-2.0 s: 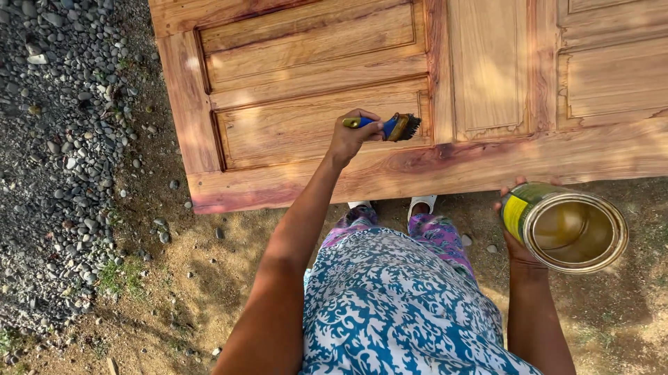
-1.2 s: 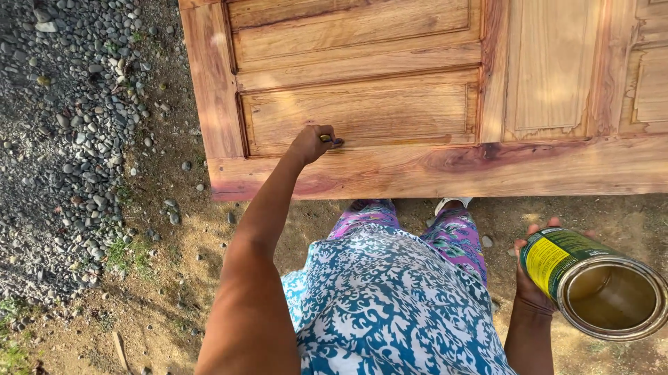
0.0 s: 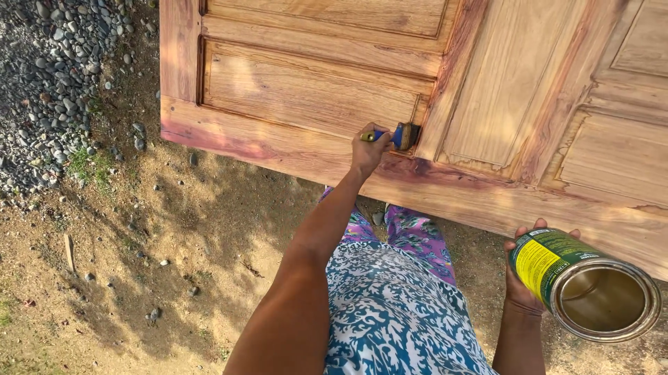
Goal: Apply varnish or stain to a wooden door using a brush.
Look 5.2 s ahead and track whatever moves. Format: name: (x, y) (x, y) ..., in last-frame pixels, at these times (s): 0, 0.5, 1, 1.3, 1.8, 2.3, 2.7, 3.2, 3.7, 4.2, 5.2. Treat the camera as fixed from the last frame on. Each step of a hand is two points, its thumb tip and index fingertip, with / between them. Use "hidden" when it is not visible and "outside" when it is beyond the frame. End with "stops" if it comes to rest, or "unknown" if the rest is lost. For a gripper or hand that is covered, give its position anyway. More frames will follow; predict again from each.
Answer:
blue-handled paintbrush: (395, 136) (396, 134) (398, 140) (405, 134) (396, 123) (403, 136) (391, 135) (391, 126) (329, 116) (374, 126) (370, 119)
green and yellow varnish can: (583, 283) (585, 290) (576, 290) (580, 294) (585, 289) (580, 287) (580, 291) (562, 291) (490, 302) (427, 312) (404, 273)
left hand: (392, 129)/(388, 131) (393, 123)/(390, 124) (403, 122)/(396, 119) (412, 120)/(400, 113) (397, 118)/(393, 121) (406, 134)/(401, 131) (391, 141)/(390, 135) (391, 129)/(392, 123) (337, 115)/(337, 109) (374, 124)/(374, 119) (367, 128)/(365, 123)
right hand: (583, 271)/(573, 241) (581, 272)/(573, 246) (576, 273)/(569, 249) (580, 274)/(573, 249) (581, 272)/(574, 247) (576, 270)/(569, 244) (576, 273)/(570, 249) (561, 273)/(555, 248) (490, 289)/(494, 260) (427, 299)/(440, 273) (404, 260)/(412, 234)

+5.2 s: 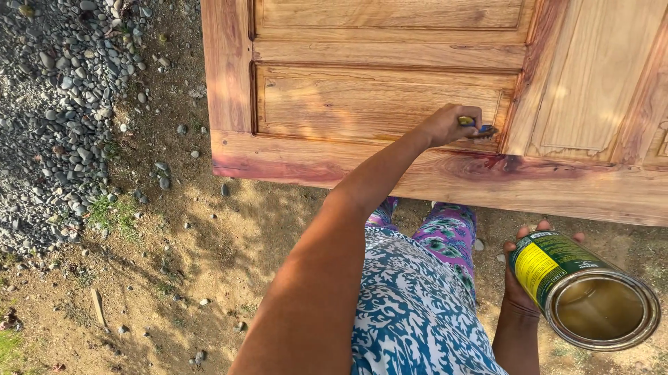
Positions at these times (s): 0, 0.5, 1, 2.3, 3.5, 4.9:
blue-handled paintbrush: (478, 128) (303, 155) (510, 168) (448, 161) (268, 139) (517, 137)
green and yellow varnish can: (582, 290) (596, 287) outside outside (568, 239) outside
left hand: (474, 138)/(473, 133) (313, 175)/(321, 164) (506, 192)/(524, 181) (446, 188)/(453, 180) (281, 155)/(283, 148) (513, 146)/(515, 140)
right hand: (581, 275)/(575, 245) (591, 271)/(585, 244) outside outside (559, 224)/(550, 194) outside

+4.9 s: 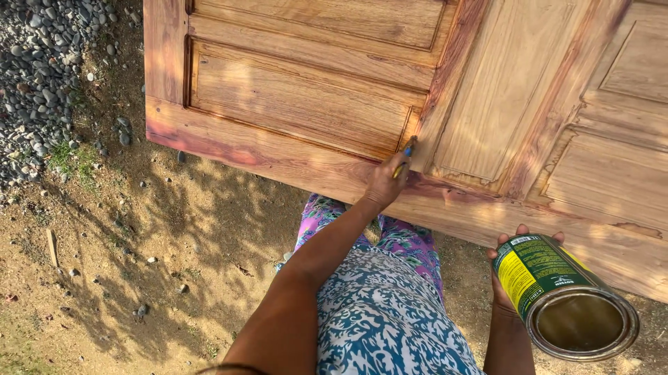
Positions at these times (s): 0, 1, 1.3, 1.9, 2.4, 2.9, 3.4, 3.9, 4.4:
blue-handled paintbrush: (406, 155) (345, 99) (408, 128) (408, 142) (418, 97) (399, 134) (398, 145) (390, 149) (378, 150)
green and yellow varnish can: (563, 296) (572, 302) (571, 300) (577, 303) (583, 305) (575, 313) (538, 328) (426, 358) (396, 357)
left hand: (402, 163)/(404, 157) (354, 106)/(352, 105) (404, 132)/(405, 133) (414, 166)/(417, 149) (416, 120)/(418, 108) (398, 132)/(394, 135) (404, 137)/(402, 133) (392, 151)/(394, 143) (375, 155)/(376, 150)
right hand: (562, 265)/(557, 244) (571, 273)/(565, 249) (573, 271)/(566, 246) (575, 281)/(572, 252) (581, 279)/(576, 251) (573, 290)/(573, 255) (540, 305)/(546, 273) (439, 331)/(454, 311) (406, 335)/(424, 316)

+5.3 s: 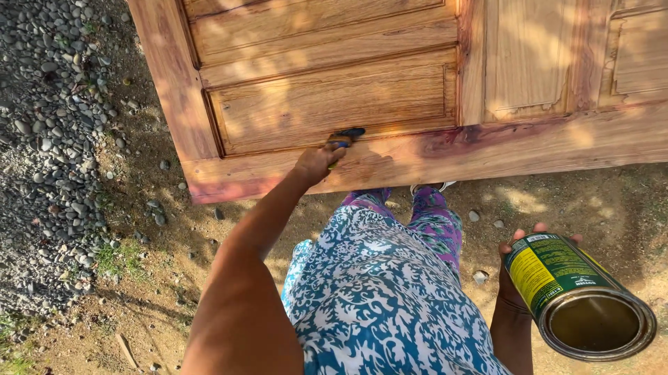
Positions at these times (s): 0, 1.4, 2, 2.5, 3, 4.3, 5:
blue-handled paintbrush: (342, 143) (232, 124) (378, 128) (387, 124) (478, 95) (487, 46) (482, 86)
green and yellow varnish can: (577, 297) (559, 273) (573, 284) (622, 263) outside outside (665, 259)
left hand: (332, 159)/(343, 153) (239, 133)/(242, 127) (380, 131)/(378, 129) (391, 127)/(390, 123) (484, 100)/(482, 98) (483, 62)/(484, 57) (479, 87)/(479, 84)
right hand: (571, 263)/(573, 240) (568, 268)/(563, 220) (569, 256)/(568, 225) (616, 233)/(612, 206) outside (667, 226)/(661, 201) (665, 229)/(660, 201)

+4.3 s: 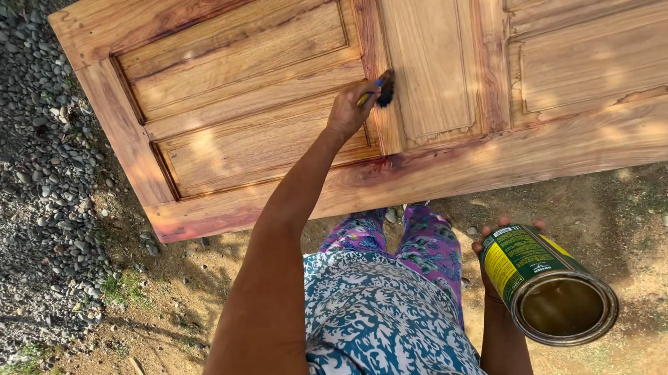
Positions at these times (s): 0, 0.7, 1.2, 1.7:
blue-handled paintbrush: (378, 89) (381, 124) (380, 128) (388, 108)
green and yellow varnish can: (549, 283) (547, 285) (546, 292) (531, 274)
left hand: (377, 103)/(377, 98) (378, 125)/(378, 122) (377, 128)/(378, 123) (385, 130)/(392, 116)
right hand: (541, 255)/(538, 229) (545, 256)/(543, 228) (543, 266)/(542, 238) (533, 243)/(526, 220)

